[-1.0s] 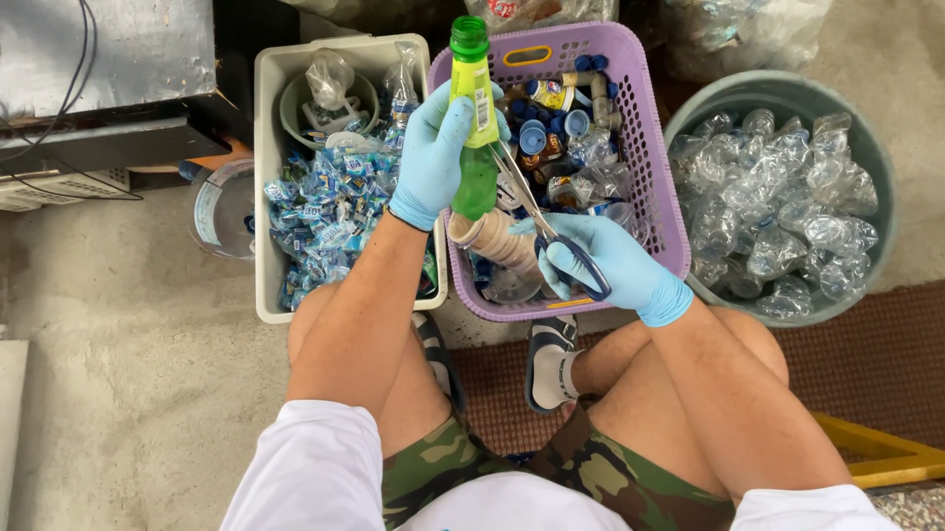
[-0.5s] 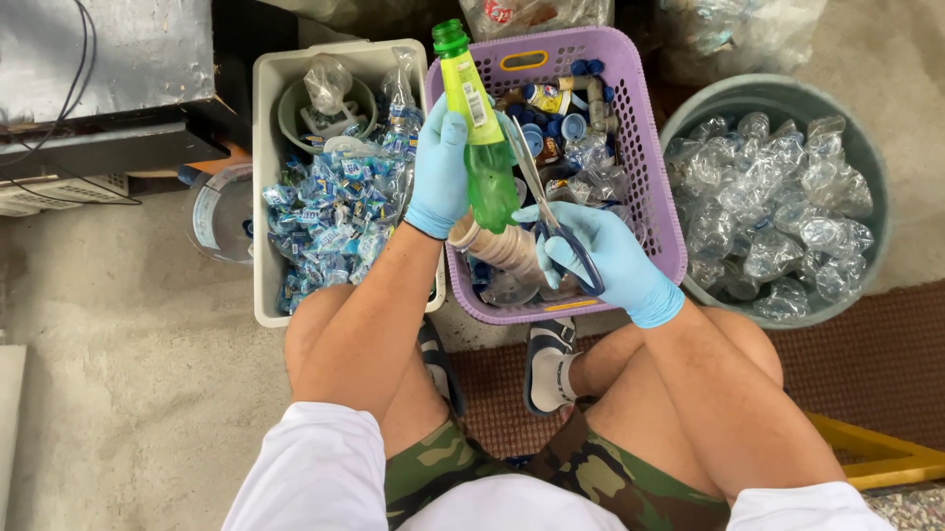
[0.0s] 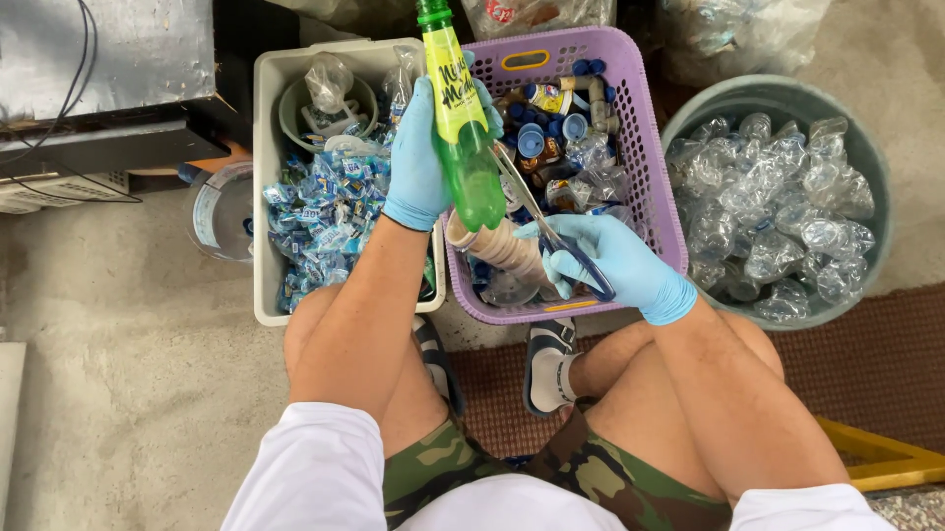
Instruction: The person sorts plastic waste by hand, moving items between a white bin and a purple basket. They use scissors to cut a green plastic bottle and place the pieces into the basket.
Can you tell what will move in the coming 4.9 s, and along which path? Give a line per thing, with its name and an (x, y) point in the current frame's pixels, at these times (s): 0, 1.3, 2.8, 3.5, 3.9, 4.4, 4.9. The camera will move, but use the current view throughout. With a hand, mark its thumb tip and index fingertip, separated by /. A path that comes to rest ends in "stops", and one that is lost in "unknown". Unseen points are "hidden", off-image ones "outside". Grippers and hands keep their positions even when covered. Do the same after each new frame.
green plastic bottle with yellow label: (461, 121) (473, 133) (466, 138) (458, 133) (481, 149) (458, 133) (458, 135)
scissors with dark blue handles: (549, 233) (544, 235) (542, 240) (520, 233) (535, 213) (530, 235) (523, 236)
left hand: (424, 81)/(472, 67) (459, 115)/(489, 86) (458, 126)/(485, 90) (427, 100)/(468, 94) (451, 118)/(478, 96) (429, 105)/(466, 91) (428, 110)/(454, 85)
right hand: (546, 257)/(517, 234) (546, 252)/(510, 237) (543, 254)/(509, 250) (517, 249)/(489, 231) (533, 232)/(503, 218) (529, 256)/(512, 263) (521, 256)/(503, 261)

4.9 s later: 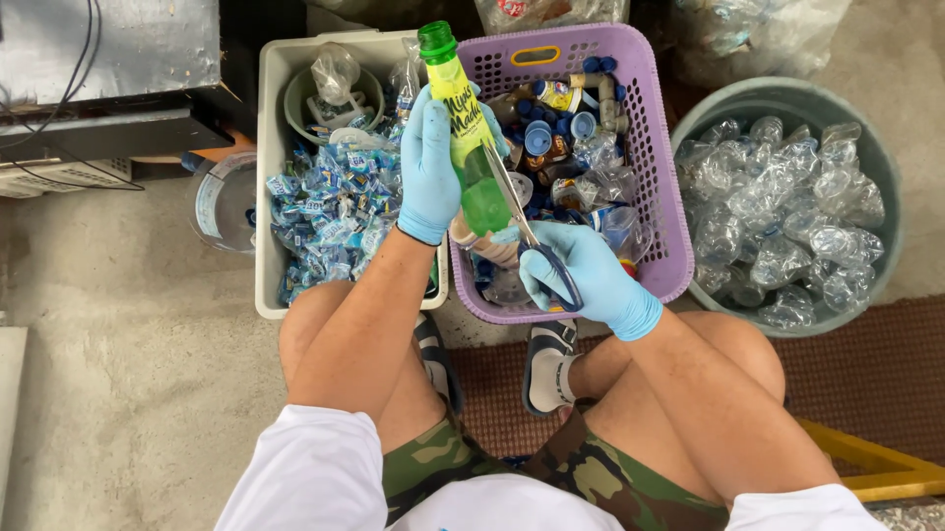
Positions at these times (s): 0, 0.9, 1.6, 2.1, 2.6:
green plastic bottle with yellow label: (467, 133) (383, 160) (384, 185) (457, 154) (459, 156)
scissors with dark blue handles: (530, 239) (469, 277) (463, 296) stops
left hand: (436, 106)/(463, 82) (345, 128)/(392, 118) (339, 153)/(385, 122) (432, 163)/(423, 138) (448, 182)/(447, 166)
right hand: (526, 258)/(508, 263) (479, 295)/(484, 267) (466, 230)/(453, 222) (448, 202)/(472, 128) (444, 212)/(473, 130)

